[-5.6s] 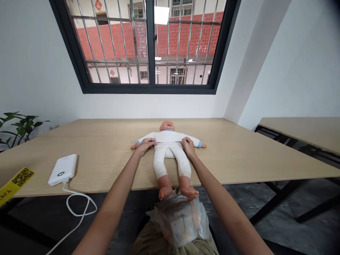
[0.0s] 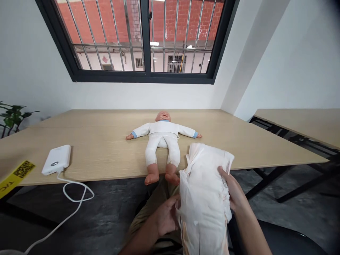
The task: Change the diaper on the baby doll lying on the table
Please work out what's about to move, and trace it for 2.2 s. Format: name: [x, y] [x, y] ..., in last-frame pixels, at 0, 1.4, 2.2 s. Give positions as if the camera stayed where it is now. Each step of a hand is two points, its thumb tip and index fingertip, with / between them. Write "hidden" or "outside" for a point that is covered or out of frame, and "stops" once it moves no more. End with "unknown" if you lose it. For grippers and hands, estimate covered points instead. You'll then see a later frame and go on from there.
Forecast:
white disposable diaper: [205, 198] [209, 190] [209, 189]
left hand: [184, 195]/[198, 207] [155, 171]/[169, 165] [157, 159]/[168, 157]

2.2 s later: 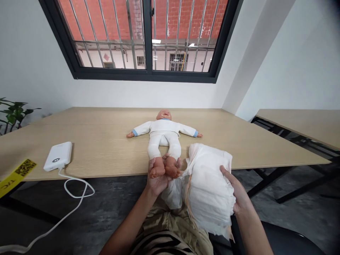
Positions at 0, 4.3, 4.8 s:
white disposable diaper: [208, 188] [167, 157] [167, 157]
left hand: [157, 157]/[169, 155] [138, 155]/[139, 156] [136, 151]/[135, 156]

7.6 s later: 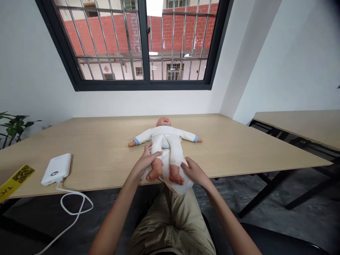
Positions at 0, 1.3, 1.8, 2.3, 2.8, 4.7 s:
baby doll in white outfit: [166, 137] [164, 137] [164, 136] [164, 137] [167, 129] hidden
white disposable diaper: [167, 165] [208, 177] [191, 180] [175, 183] [168, 182] hidden
left hand: [164, 151]/[156, 144] [155, 134]/[165, 139] [155, 128]/[166, 134] [156, 126]/[166, 132] [155, 106]/[167, 112] unknown
right hand: [180, 163]/[181, 166] [220, 163]/[220, 163] unknown

